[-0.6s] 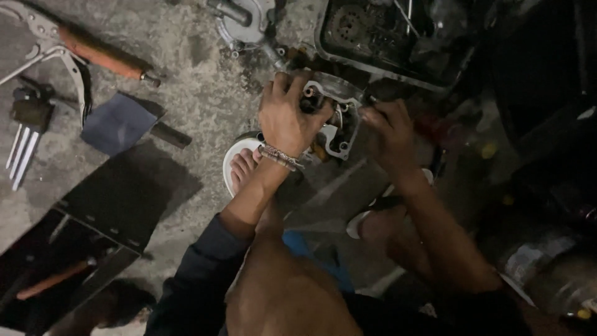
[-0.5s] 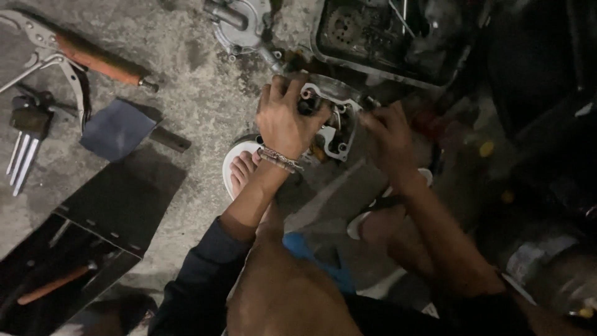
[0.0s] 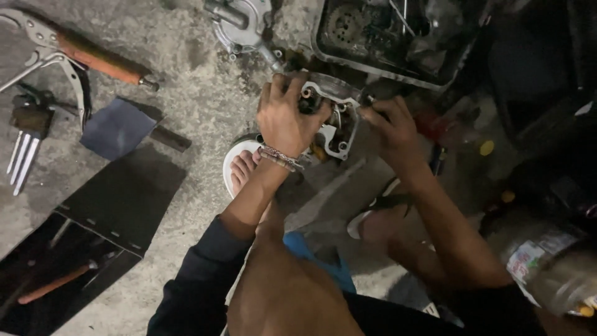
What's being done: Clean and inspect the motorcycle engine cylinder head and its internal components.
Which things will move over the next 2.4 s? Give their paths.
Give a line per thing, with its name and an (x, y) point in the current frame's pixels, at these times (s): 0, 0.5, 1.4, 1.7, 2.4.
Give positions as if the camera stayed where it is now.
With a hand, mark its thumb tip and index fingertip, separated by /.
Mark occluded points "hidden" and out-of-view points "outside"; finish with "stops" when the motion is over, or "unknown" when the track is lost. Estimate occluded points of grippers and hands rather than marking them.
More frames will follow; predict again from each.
small dark piece of sandpaper: (360, 109) (357, 102) (372, 118) (369, 146) (375, 164)
left hand: (324, 103)/(305, 82) (325, 104)/(307, 79) (323, 102)/(306, 78) (327, 101)/(298, 64) (293, 149)/(287, 73)
right hand: (371, 113)/(357, 109) (365, 108)/(360, 105) (379, 121)/(373, 113) (368, 146)/(379, 131) (369, 157)/(368, 153)

